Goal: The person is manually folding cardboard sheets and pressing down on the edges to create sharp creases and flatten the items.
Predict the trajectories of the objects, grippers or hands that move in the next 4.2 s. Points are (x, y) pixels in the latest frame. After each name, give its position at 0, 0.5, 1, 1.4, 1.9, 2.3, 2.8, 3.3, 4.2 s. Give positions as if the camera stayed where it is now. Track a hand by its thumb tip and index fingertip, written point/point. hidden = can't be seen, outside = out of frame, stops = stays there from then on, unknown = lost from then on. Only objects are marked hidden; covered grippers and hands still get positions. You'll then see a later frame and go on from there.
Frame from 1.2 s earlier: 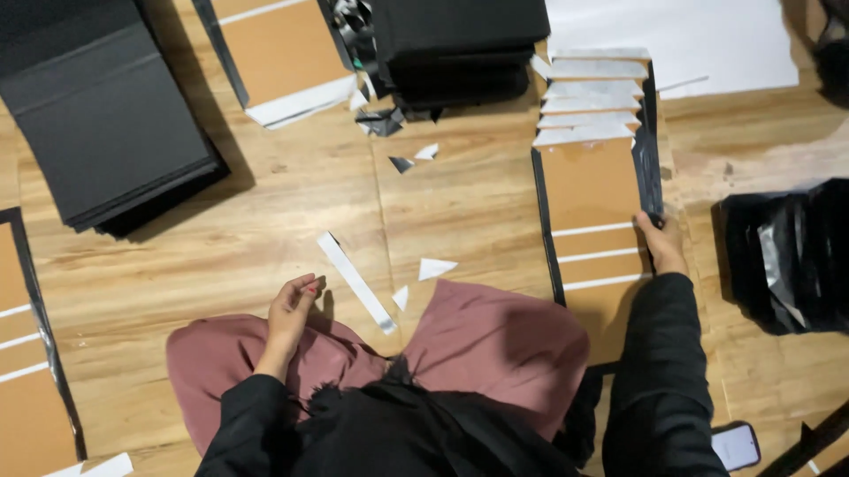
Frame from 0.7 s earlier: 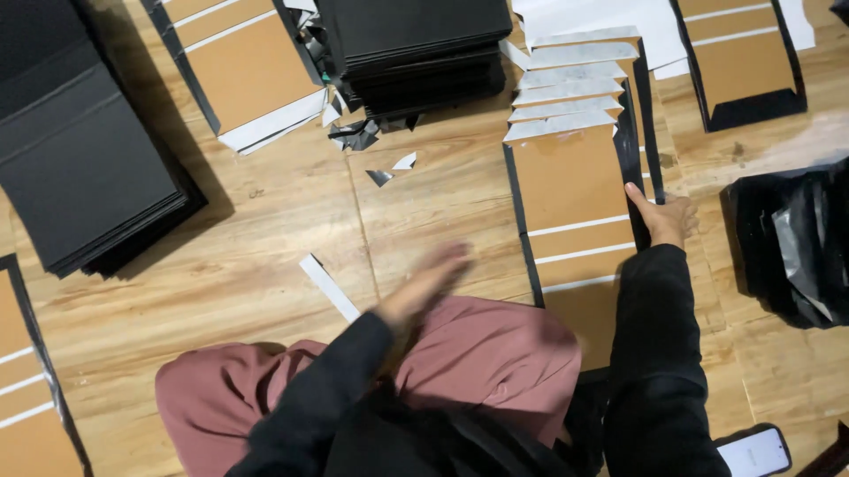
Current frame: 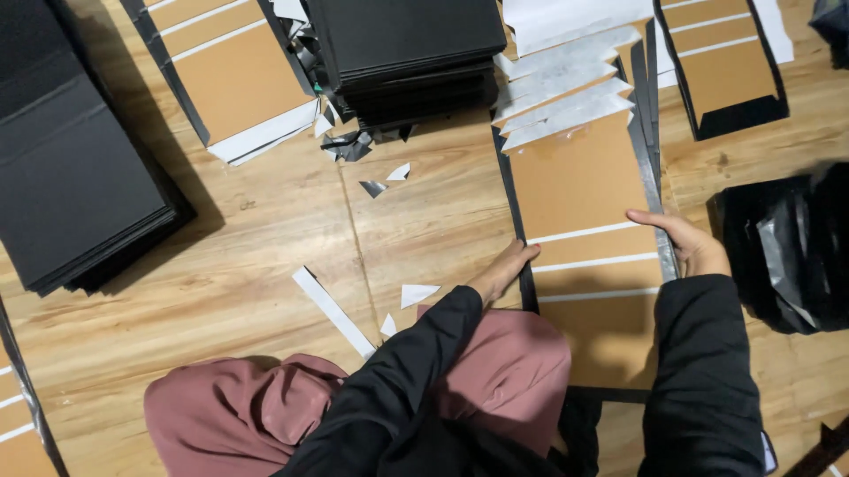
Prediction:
stack of brown cardboard sheets with black edges and white strips: (586, 245) (687, 209) (402, 201) (141, 344) (361, 226) (375, 245) (388, 246) (373, 252) (290, 258)
stack of flat black covers: (60, 152) (60, 152) (60, 152) (60, 152) (60, 152) (60, 152) (64, 155) (28, 143) outside
left hand: (540, 244)/(520, 239) (559, 366)/(574, 368) (455, 378)/(479, 327) outside/(315, 414) (337, 347)/(340, 326) (342, 313)/(358, 319) (49, 240)/(138, 246) (13, 192)/(80, 215) (334, 320)/(307, 278)
right hand: (628, 215)/(624, 204) (721, 152)/(740, 128) (606, 130)/(620, 134) (371, 340)/(356, 268) (526, 254)/(525, 240) (460, 256)/(466, 259) (457, 260)/(460, 267) (443, 271)/(439, 269) (397, 287)/(408, 284)

